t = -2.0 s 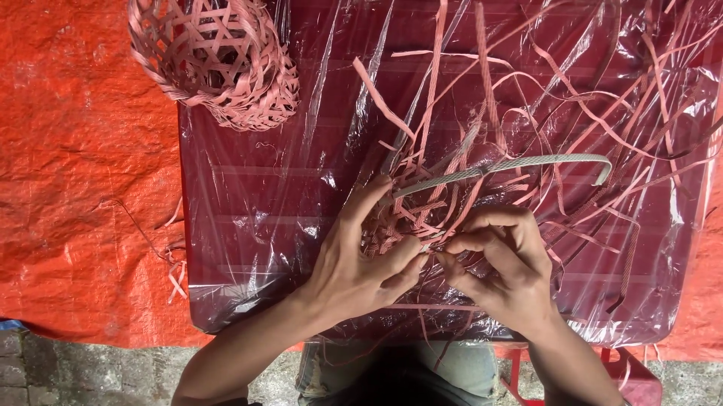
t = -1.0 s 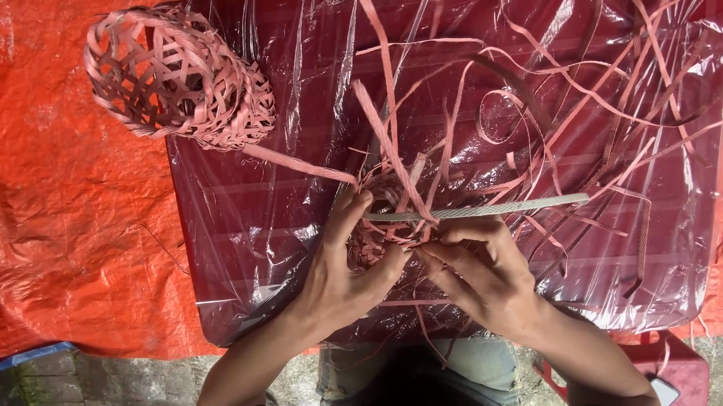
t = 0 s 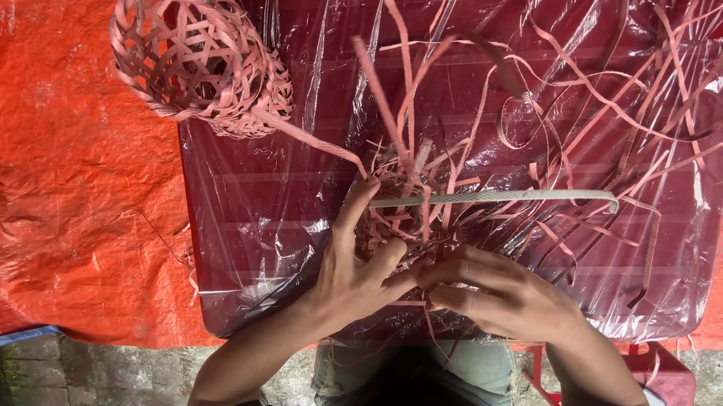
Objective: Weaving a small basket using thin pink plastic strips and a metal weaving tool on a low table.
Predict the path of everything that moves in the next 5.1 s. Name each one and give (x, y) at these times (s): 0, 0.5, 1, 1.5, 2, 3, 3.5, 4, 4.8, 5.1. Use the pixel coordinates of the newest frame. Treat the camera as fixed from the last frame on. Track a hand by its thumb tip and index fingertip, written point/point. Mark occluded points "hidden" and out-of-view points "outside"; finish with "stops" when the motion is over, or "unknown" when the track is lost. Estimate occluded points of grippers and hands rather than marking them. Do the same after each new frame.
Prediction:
partly woven pink basket with loose strip ends and a grey rim strip: (400, 219) (401, 218) (401, 222) (402, 218) (407, 218) (412, 215) (411, 210) (411, 207) stops
left hand: (431, 261)/(396, 244) (438, 263)/(401, 239) (430, 265)/(404, 244) (423, 265)/(399, 246) (429, 263)/(406, 244) (418, 253)/(403, 208) (418, 259)/(383, 188) (419, 265)/(398, 193) (414, 258)/(396, 190) (415, 254)/(403, 189)
right hand: (440, 297)/(432, 304) (445, 285)/(422, 293) (441, 302)/(436, 290) (443, 296)/(430, 284) (441, 296)/(435, 277) (444, 257)/(452, 252) (445, 253)/(449, 238) (466, 269)/(464, 250) (489, 244)/(446, 195) (463, 249)/(444, 242)

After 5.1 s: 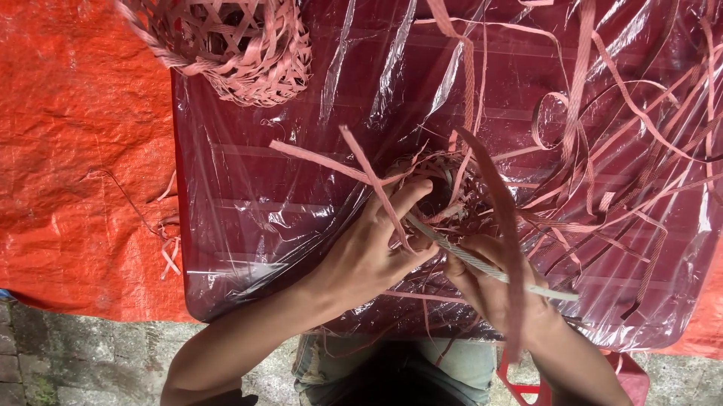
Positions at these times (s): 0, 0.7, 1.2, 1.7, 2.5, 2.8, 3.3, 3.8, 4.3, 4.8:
partly woven pink basket with loose strip ends and a grey rim strip: (438, 198) (443, 193) (447, 192) (450, 193) (450, 192) (448, 190) (439, 228) (449, 226) (452, 210) (457, 221)
left hand: (436, 253)/(428, 182) (433, 252)/(429, 184) (428, 250)/(436, 212) (424, 251)/(441, 212) (433, 252)/(424, 182) (431, 249)/(419, 184) (443, 273)/(420, 241) (430, 249)/(444, 244) (424, 238)/(463, 242) (426, 241)/(455, 243)
right hand: (481, 250)/(464, 242) (473, 242)/(465, 238) (456, 243)/(457, 233) (453, 240)/(467, 232) (459, 244)/(478, 259) (464, 238)/(475, 255) (492, 259)/(501, 253) (484, 258)/(492, 248) (484, 242)/(491, 234) (485, 245)/(488, 242)

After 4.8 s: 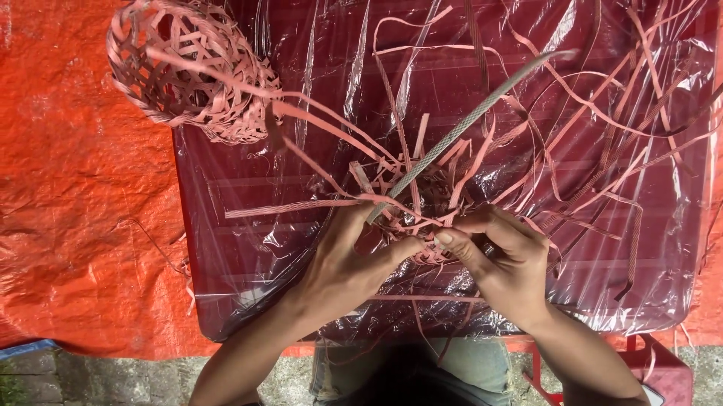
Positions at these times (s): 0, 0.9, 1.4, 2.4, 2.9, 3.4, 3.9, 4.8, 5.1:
partly woven pink basket with loose strip ends and a grey rim strip: (418, 218) (422, 233) (421, 233) (415, 225) (417, 221) (406, 229) (397, 241) stops
left hand: (399, 241)/(415, 237) (403, 253)/(417, 249) (400, 251)/(416, 244) (404, 263)/(398, 203) (394, 263)/(393, 215) (425, 255)/(402, 240) (406, 265)/(390, 240) (399, 267)/(389, 249) (402, 271)/(392, 249)
right hand: (444, 236)/(447, 233) (458, 248)/(467, 239) (457, 242)/(463, 247) (459, 242)/(464, 252) (463, 241)/(475, 246) (444, 249)/(451, 250) (426, 251)/(426, 249) (433, 268)/(439, 248) (425, 268)/(445, 245)

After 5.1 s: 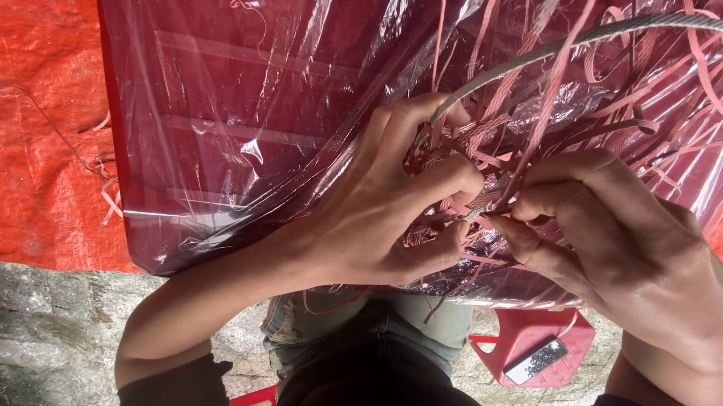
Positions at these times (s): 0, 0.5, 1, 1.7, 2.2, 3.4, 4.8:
partly woven pink basket with loose strip ends and a grey rim strip: (463, 192) (457, 188) (462, 187) (468, 188) (469, 186) (499, 168) (522, 161)
left hand: (461, 228)/(463, 197) (458, 224)/(468, 194) (459, 220)/(462, 199) (465, 225)/(476, 205) (462, 229)/(471, 209) (477, 204)/(482, 181) (475, 194)/(520, 173)
right hand: (496, 229)/(534, 204) (492, 233)/(513, 206) (504, 229)/(508, 203) (500, 203)/(514, 194) (548, 189)/(501, 178) (535, 185)/(560, 163) (582, 166)/(589, 159)

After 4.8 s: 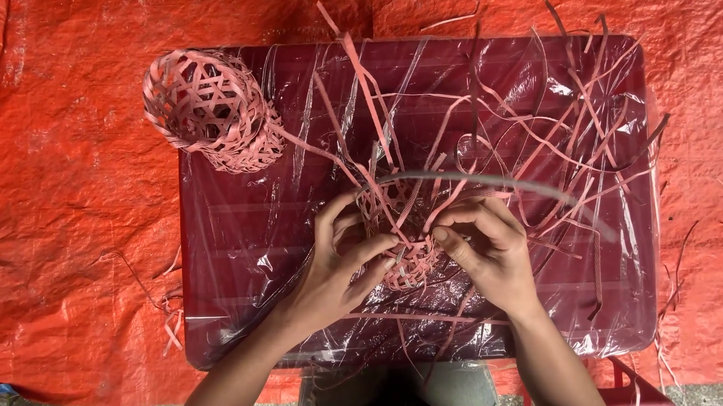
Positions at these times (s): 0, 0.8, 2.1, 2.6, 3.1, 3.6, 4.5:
left hand: (385, 260)/(395, 241) (406, 270)/(409, 236) (402, 264)/(401, 231) (405, 282)/(403, 228) (370, 250)/(402, 237) (366, 249)/(399, 238) (376, 251)/(402, 243)
right hand: (437, 231)/(439, 226) (431, 235)/(433, 228) (426, 236)/(422, 235) (427, 229)/(428, 227) (421, 232)/(424, 228) (419, 236)/(423, 226) (418, 240)/(423, 237)

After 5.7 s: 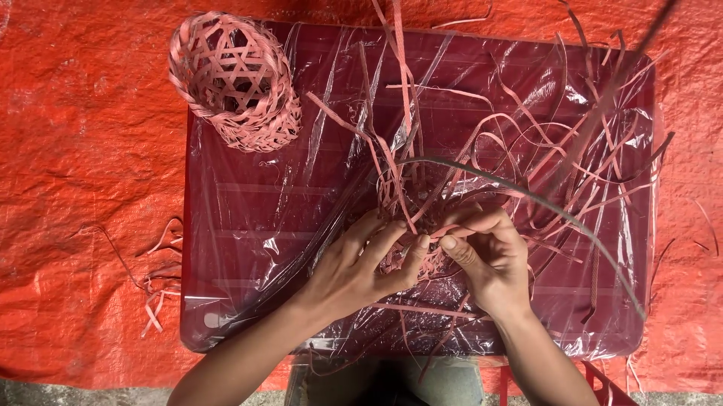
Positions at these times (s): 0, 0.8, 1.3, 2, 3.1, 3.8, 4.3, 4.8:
partly woven pink basket with loose strip ends and a grey rim strip: (413, 237) (413, 238) (415, 238) (404, 239) (411, 251) stops
left hand: (391, 244)/(421, 248) (387, 241)/(428, 242) (393, 240)/(431, 238) (390, 247)/(414, 245) (424, 297)/(419, 228) (423, 288)/(416, 249) (431, 290)/(422, 246) (432, 294)/(421, 245)
right hand: (442, 237)/(452, 237) (441, 247)/(441, 244) (442, 247)/(473, 212) (421, 268)/(431, 255) (434, 258)/(450, 254) (432, 252)/(452, 221) (433, 260)/(449, 228) (435, 261)/(446, 230)

